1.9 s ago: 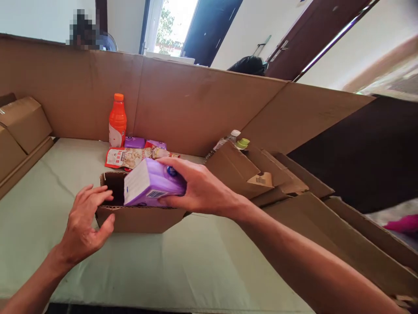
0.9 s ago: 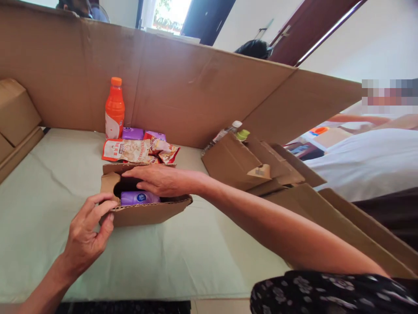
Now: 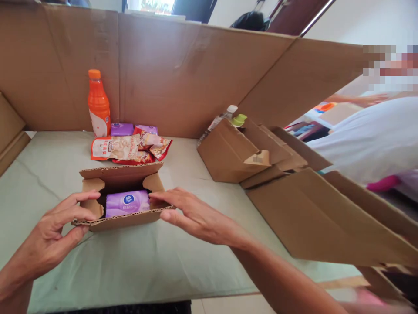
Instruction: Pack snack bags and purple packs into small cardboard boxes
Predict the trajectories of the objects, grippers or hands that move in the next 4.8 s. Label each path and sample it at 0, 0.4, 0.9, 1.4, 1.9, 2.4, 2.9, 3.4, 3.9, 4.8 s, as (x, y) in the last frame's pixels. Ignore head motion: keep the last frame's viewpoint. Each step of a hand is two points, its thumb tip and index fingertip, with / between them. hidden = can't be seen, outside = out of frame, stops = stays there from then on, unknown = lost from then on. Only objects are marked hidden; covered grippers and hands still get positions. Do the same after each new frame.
small cardboard box: (123, 202) (124, 202) (126, 203) (39, 206) (18, 142) hidden hidden hidden (17, 135) (17, 135)
small taped cardboard box: (230, 153) (230, 153) (230, 153) (230, 153) (230, 153) (230, 153) (228, 144) (156, 206) (126, 200) (139, 210)
white and orange Squirrels snack bag: (118, 148) (118, 148) (118, 148) (118, 148) (118, 148) (118, 148) (118, 148) (118, 148) (118, 148) (102, 54)
left hand: (84, 220)/(96, 222) (92, 201)/(88, 184) (93, 234)/(99, 203) (24, 243)/(15, 222) (25, 155)/(12, 146) unknown
right hand: (160, 209)/(149, 197) (150, 202)/(144, 176) (164, 212)/(155, 190) (83, 179)/(75, 170) (43, 165)/(42, 146) (54, 184)/(51, 185) (238, 136)/(247, 123) (229, 228)/(223, 235) (207, 178)/(194, 188) (95, 25)/(98, 69)

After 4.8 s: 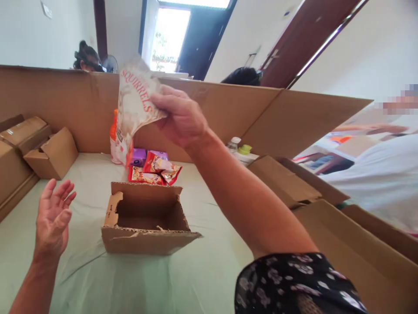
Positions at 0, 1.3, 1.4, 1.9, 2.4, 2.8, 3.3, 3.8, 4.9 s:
small taped cardboard box: (147, 221) (147, 221) (147, 221) (147, 221) (147, 221) (148, 233) (150, 227) (148, 223) (143, 224)
white and orange Squirrels snack bag: (136, 105) (158, 180) (161, 193) (145, 214) (142, 183) (155, 179) (138, 217) (135, 216) hidden
left hand: (70, 210)/(55, 181) (167, 253)/(163, 219) (166, 242)/(180, 215) (120, 236)/(64, 184) (110, 213)/(86, 169) (125, 236)/(131, 230) (121, 232)/(121, 229) (123, 232)/(126, 227) (115, 224)/(121, 208)
right hand: (136, 92)/(132, 114) (198, 191)/(150, 192) (189, 225)/(160, 202) (174, 246)/(142, 211) (165, 192)/(160, 188) (165, 193)/(166, 191) (157, 217)/(150, 218) (148, 216)/(146, 219) (176, 242)/(165, 214)

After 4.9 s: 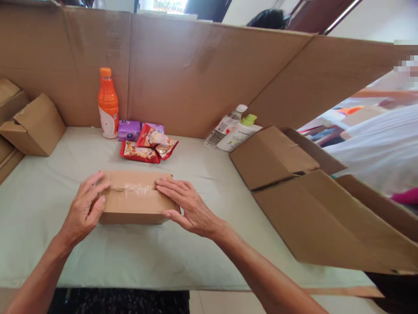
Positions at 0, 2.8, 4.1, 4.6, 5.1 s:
small taped cardboard box: (134, 198) hidden hidden hidden (35, 172)
cardboard box with long flaps: (330, 222) hidden (141, 179) (149, 183) (149, 183)
pair of red snack bags: (157, 141) (157, 141) (164, 143) (242, 165) (161, 198)
left hand: (102, 199)/(108, 184) (159, 242)/(163, 215) (114, 204)/(102, 168) unknown

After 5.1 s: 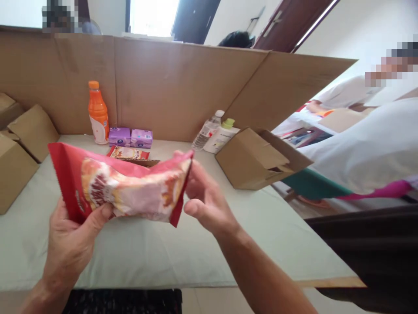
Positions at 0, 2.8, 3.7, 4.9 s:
cardboard box with long flaps: (140, 163) hidden (128, 196) (130, 193)
pair of red snack bags: (124, 188) (138, 144) (127, 192) (130, 184)
right hand: (184, 211)/(175, 153) (126, 157)/(129, 146) (135, 195)/(135, 191) (163, 195)/(164, 175)

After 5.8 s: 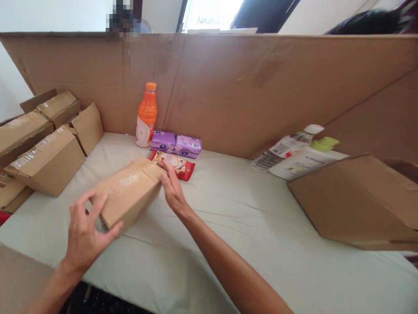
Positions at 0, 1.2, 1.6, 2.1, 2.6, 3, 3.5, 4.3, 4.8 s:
cardboard box with long flaps: (127, 192) hidden (104, 132) stops
cardboard box with torn edges: (356, 201) (356, 201) (378, 197) (275, 199) (180, 244) (164, 230) (154, 231) (150, 228) (157, 217)
red snack bag: (174, 165) (174, 165) (174, 165) (174, 165) (174, 165) (174, 165) (174, 165) (171, 162) (214, 157)
left hand: (116, 216)/(109, 195) (142, 192)/(133, 180) (184, 279)/(201, 256) (161, 230)/(160, 203) (146, 270)/(138, 199) (133, 245)/(123, 191) (132, 243)/(124, 188) (119, 244)/(107, 192) (127, 236)/(115, 185)
right hand: (163, 176)/(161, 163) (166, 175)/(163, 171) (392, 168)/(416, 156) (310, 211)/(291, 200) outside/(205, 275) (244, 248)/(244, 252) (172, 242)/(170, 247) (177, 162)/(175, 154) (209, 162)/(212, 155)

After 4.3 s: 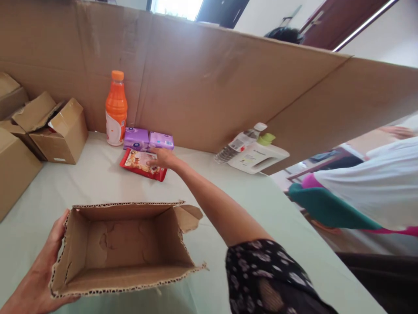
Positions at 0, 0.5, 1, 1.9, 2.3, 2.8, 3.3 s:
cardboard box with torn edges: (124, 249) (128, 240) (134, 255) (136, 240) (140, 245) (138, 243) (88, 223)
red snack bag: (144, 164) (184, 161) (132, 235) (139, 244) (139, 244) hidden hidden
left hand: (84, 283)/(65, 218) (92, 276)/(73, 209) (101, 277)/(80, 209) unknown
right hand: (149, 164)/(147, 155) (180, 166)/(182, 157) (160, 237)/(166, 243) (218, 257)/(216, 211) (192, 254)/(177, 229) (182, 281)/(165, 233) (130, 201)/(129, 177)

